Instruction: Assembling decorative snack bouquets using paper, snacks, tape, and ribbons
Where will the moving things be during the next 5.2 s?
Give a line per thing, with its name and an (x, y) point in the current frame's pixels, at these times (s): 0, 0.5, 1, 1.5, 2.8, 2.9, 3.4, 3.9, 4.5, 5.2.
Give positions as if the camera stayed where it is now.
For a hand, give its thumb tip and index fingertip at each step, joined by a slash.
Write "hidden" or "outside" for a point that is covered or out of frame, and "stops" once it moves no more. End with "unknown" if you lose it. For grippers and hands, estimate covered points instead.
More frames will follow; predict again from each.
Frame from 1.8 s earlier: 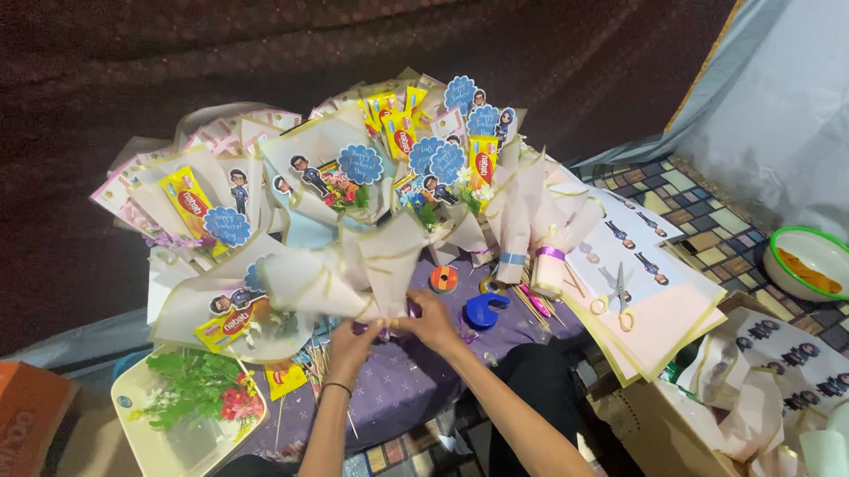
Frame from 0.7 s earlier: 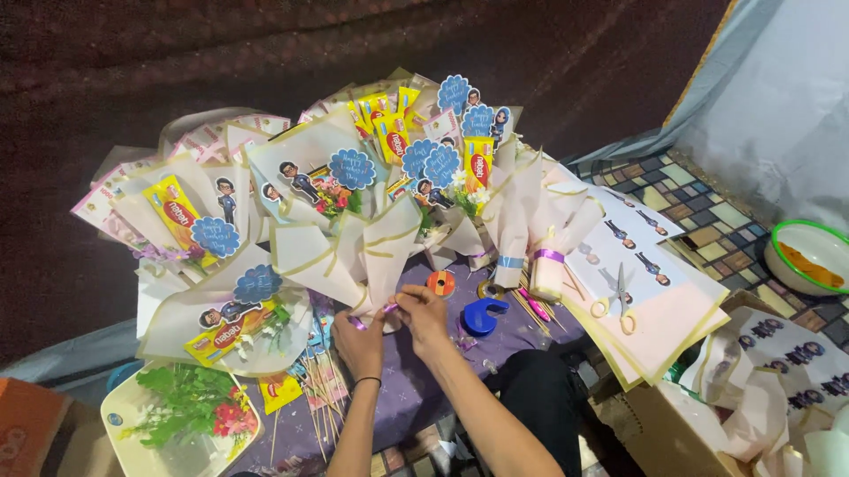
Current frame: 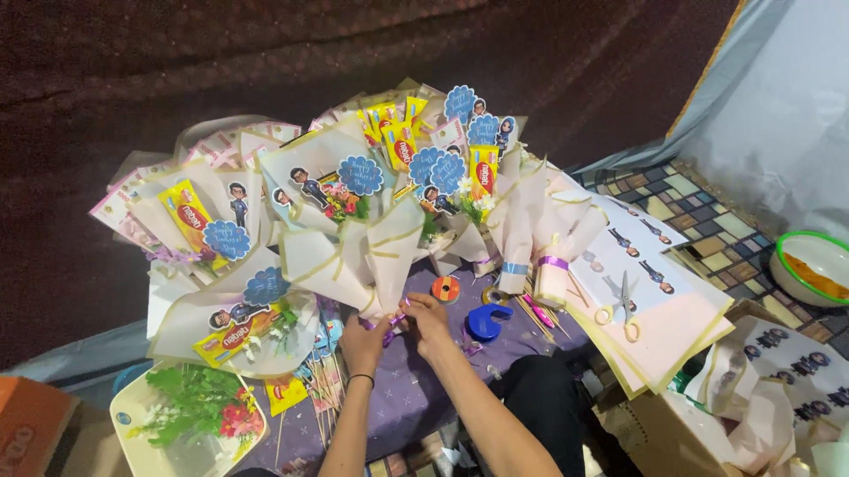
left hand: (392, 318)/(368, 321) (385, 314)/(365, 320) (377, 321)/(360, 315) (373, 315)/(368, 318) (378, 322)/(380, 314) (376, 321)/(378, 313) (385, 324)/(386, 320) (379, 319)/(378, 320) (379, 326)/(382, 323) (379, 324)/(382, 327)
right hand: (403, 307)/(412, 297) (411, 313)/(418, 304) (391, 320)/(393, 316) (385, 325)/(386, 321) (394, 321)/(389, 313) (393, 322)/(387, 315) (392, 312)/(390, 307) (390, 322)/(383, 312) (390, 320)/(387, 306) (387, 328)/(384, 317)

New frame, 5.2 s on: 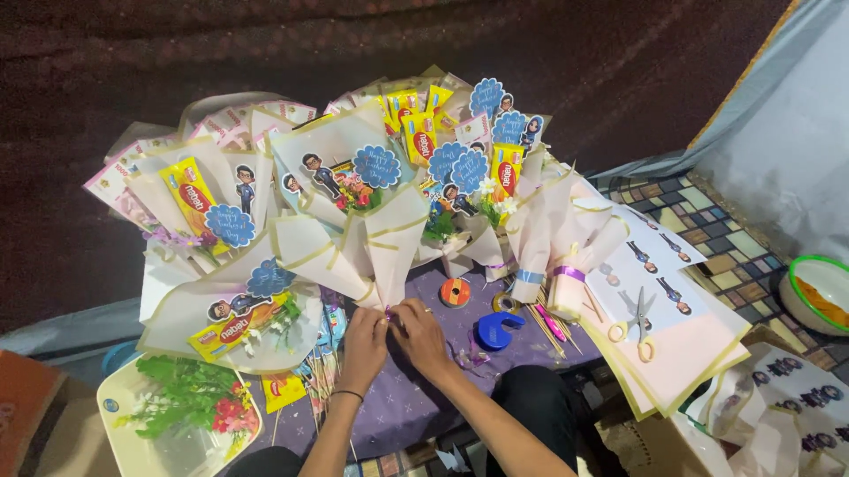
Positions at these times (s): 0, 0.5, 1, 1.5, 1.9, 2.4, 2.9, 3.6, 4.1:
left hand: (385, 322)/(387, 324) (388, 322)/(389, 324) (384, 320)/(388, 320) (383, 325)/(387, 320) (378, 321)/(381, 318) (380, 320)/(375, 316) (378, 318)/(364, 301) (377, 314)/(362, 306) (376, 317)/(366, 314)
right hand: (393, 327)/(391, 316) (390, 330)/(395, 319) (397, 328)/(393, 321) (390, 332)/(394, 325) (384, 339)/(389, 320) (404, 311)/(403, 310) (403, 300)/(400, 300) (404, 310)/(404, 294) (401, 322)/(405, 296)

